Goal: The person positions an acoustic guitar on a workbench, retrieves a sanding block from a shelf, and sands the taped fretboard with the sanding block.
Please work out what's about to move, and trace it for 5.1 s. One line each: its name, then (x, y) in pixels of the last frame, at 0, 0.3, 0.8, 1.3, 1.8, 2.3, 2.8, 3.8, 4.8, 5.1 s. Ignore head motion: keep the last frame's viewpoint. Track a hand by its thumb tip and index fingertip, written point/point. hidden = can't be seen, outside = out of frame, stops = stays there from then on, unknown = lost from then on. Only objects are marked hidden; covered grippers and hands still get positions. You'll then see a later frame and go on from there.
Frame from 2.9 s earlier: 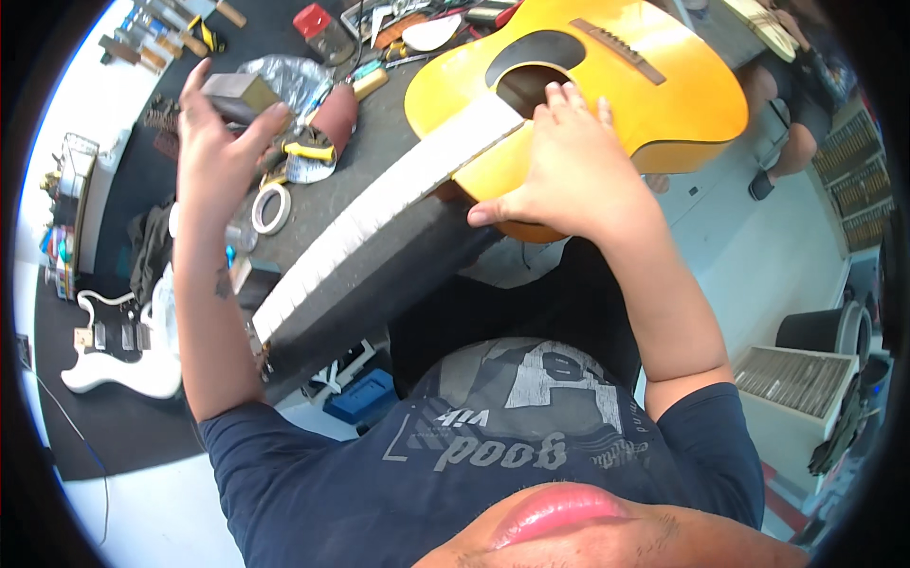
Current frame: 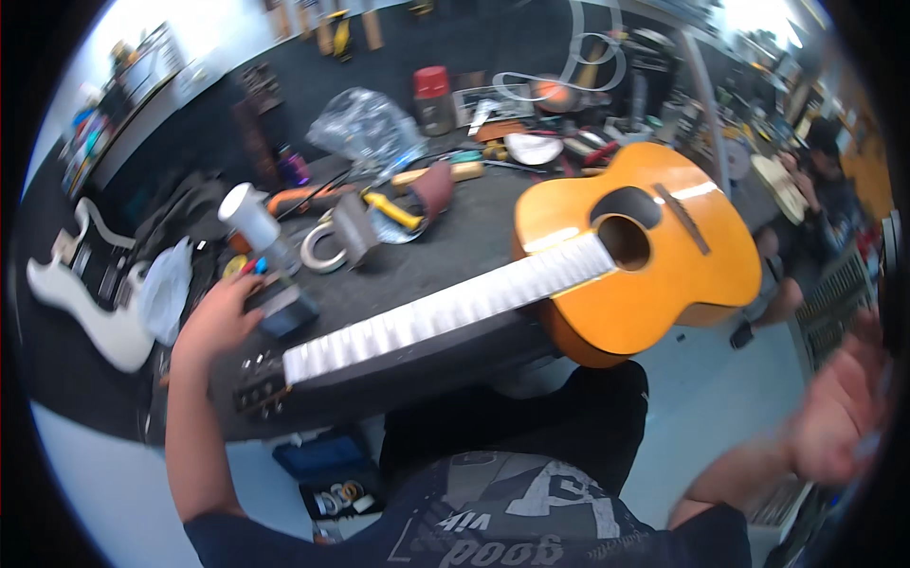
sanding block with green end: hidden hidden (265, 253) (506, 269) (558, 234) (564, 225) (586, 259) (592, 206) (576, 233) (572, 227)
left hand: (255, 311)/(261, 278) (250, 312)/(251, 284) (237, 268)/(239, 237) (498, 281)/(510, 236) (547, 254)/(576, 203) (548, 239)/(592, 185) (561, 273)/(615, 222) (561, 212)/(530, 118) (580, 260)/(587, 202) (572, 250)/(584, 195)

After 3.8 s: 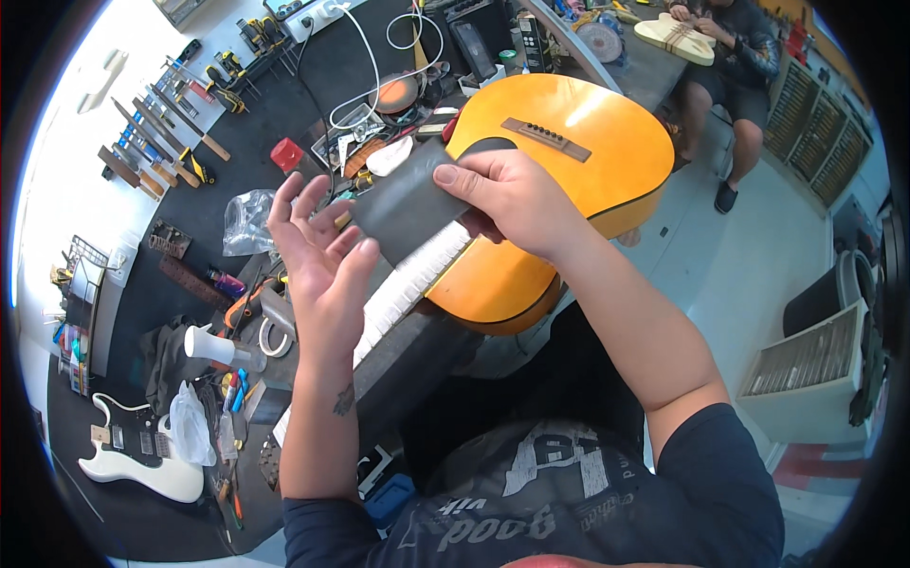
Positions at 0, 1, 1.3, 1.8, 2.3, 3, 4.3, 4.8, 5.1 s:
sanding block with green end: (408, 203) (439, 221) (430, 219) (406, 212) (428, 242) (402, 242) (382, 274) (359, 279) (390, 308)
left hand: (363, 237)/(309, 172) (457, 242)/(434, 187) (445, 237)/(425, 184) (421, 228)/(398, 188) (444, 261)/(429, 212) (419, 263)/(398, 214) (400, 292)/(372, 242) (376, 294)/(348, 252) (409, 327)/(387, 279)
right hand: (432, 171)/(439, 193) (485, 221)/(500, 207) (485, 225)/(503, 213) (485, 218)/(504, 214) (480, 218)/(504, 215) (481, 224)/(506, 224) (484, 219)/(509, 225) stops

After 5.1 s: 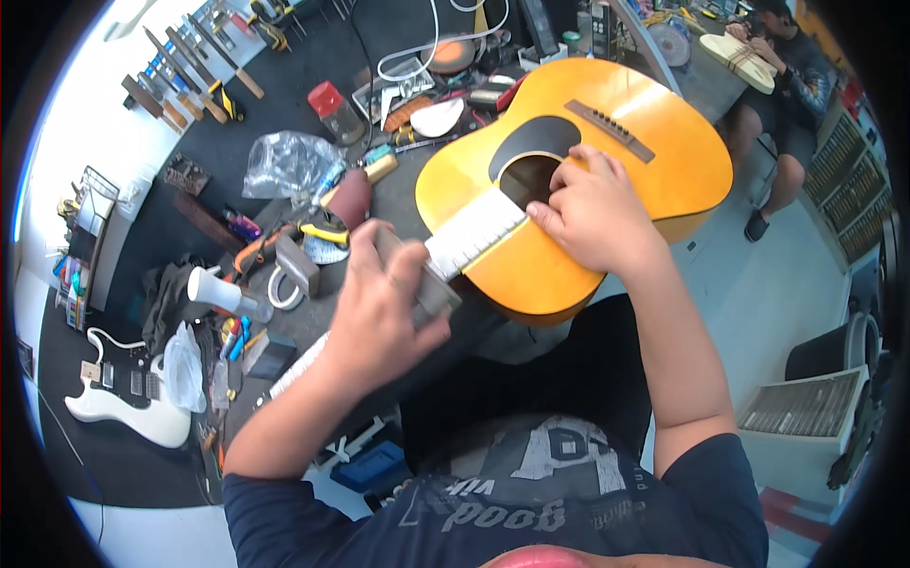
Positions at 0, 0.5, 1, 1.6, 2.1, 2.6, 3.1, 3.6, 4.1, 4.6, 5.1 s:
sanding block with green end: (419, 277) (322, 216) (350, 228) (403, 268) (373, 233) (371, 242) (370, 257) (391, 308) (379, 309) (358, 282) (332, 265)
left hand: (436, 300)/(423, 246) (329, 228)/(299, 178) (301, 250)/(243, 214) (296, 387)/(268, 381) (293, 400)/(266, 394) (295, 402)/(268, 397) (299, 395)/(272, 392) (306, 387)/(278, 386) stops
right hand: (537, 199)/(559, 202) (540, 200)/(552, 165) (389, 266)/(305, 216) (443, 302)/(371, 271) (415, 271)/(328, 213) (407, 284)/(327, 202) (406, 293)/(318, 227) (429, 338)/(330, 277) (419, 338)/(320, 278) (395, 313)/(307, 254) (375, 311)/(298, 236)

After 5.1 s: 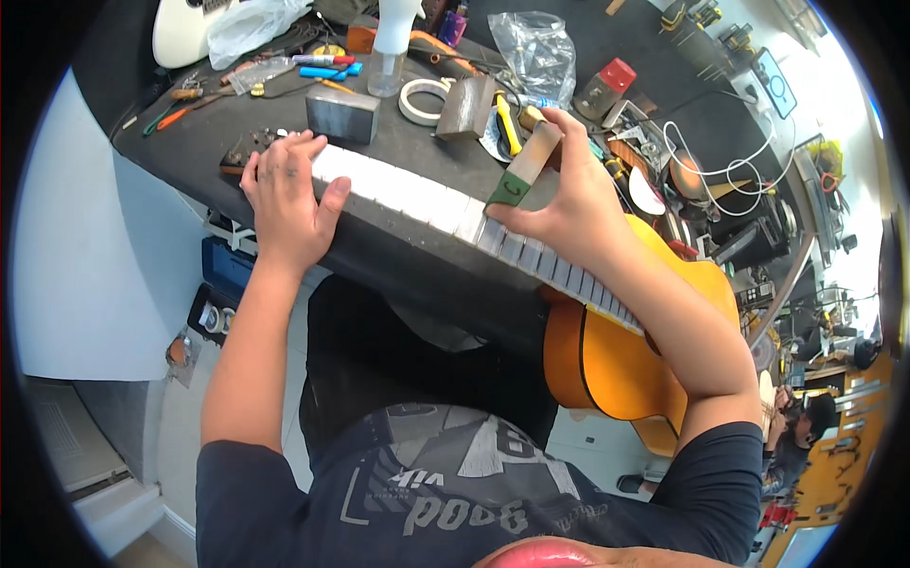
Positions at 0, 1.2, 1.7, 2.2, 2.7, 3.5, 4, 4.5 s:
sanding block with green end: (525, 166) (498, 157) (487, 157) (449, 202) (422, 180) (417, 138) (388, 167) (353, 182)
left hand: (348, 176)/(319, 139) (350, 173)/(325, 136) (352, 178)/(323, 140) (358, 177)/(328, 139) (362, 180)/(330, 141) (359, 197)/(324, 142) (363, 189)/(332, 138) (363, 187)/(326, 138)
right hand: (493, 230)/(539, 116) (471, 218)/(511, 105) (460, 210)/(505, 99) (441, 233)/(466, 111) (410, 235)/(431, 111) (400, 180)/(447, 80) (380, 218)/(406, 95) (357, 234)/(358, 109)

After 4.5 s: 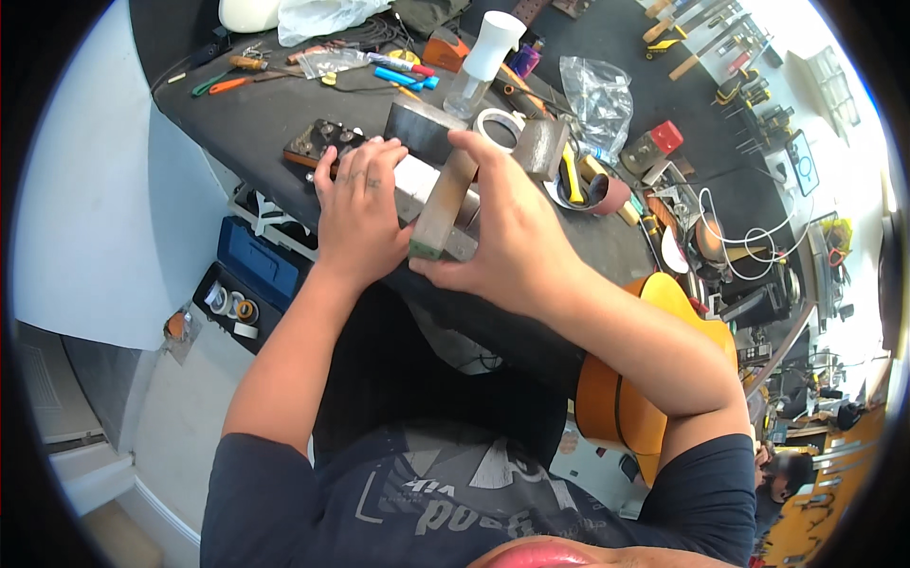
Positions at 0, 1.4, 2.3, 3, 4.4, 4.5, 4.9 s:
sanding block with green end: (445, 204) (522, 63) hidden (524, 119) stops
blue-gray sanding block: (424, 132) (424, 132) (424, 132) (578, 190) (542, 177) (495, 167) (425, 197)
left hand: (425, 202)/(400, 145) (420, 209)/(403, 148) (403, 204)/(394, 148) stops
right hand: (426, 253)/(459, 130) (481, 79)/(557, 42) (486, 134)/(501, 99) (577, 219)/(595, 187) (539, 195)/(535, 138) (494, 181)/(494, 128) (427, 204)/(437, 165)

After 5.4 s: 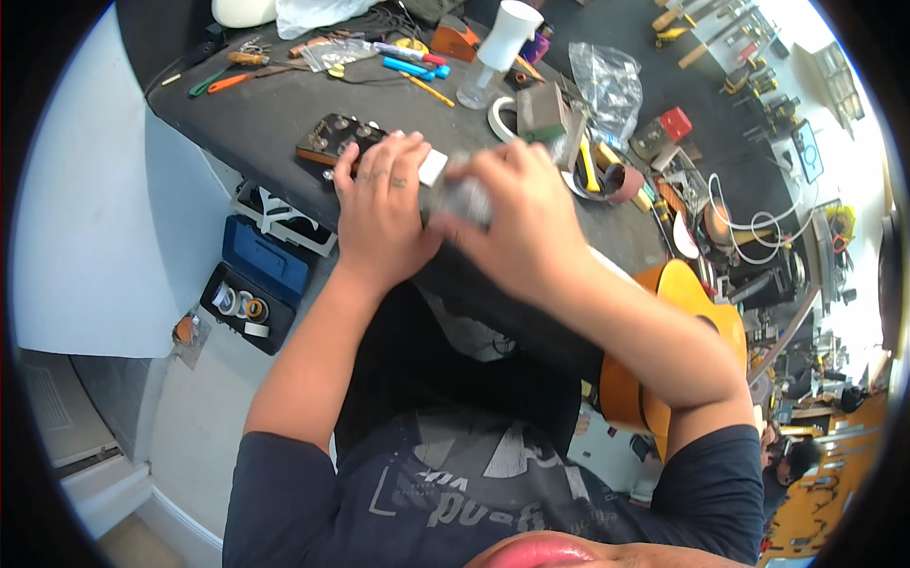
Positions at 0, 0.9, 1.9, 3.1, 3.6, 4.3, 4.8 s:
blue-gray sanding block: (459, 195) (477, 190) (507, 186) (528, 221) (522, 233) (547, 242) (566, 224)
right hand: (448, 217)/(461, 175) (463, 211)/(483, 172) (484, 206)/(511, 173) (498, 245)/(524, 212) (491, 264)/(507, 228) (515, 274)/(537, 235) (530, 252)/(557, 215)

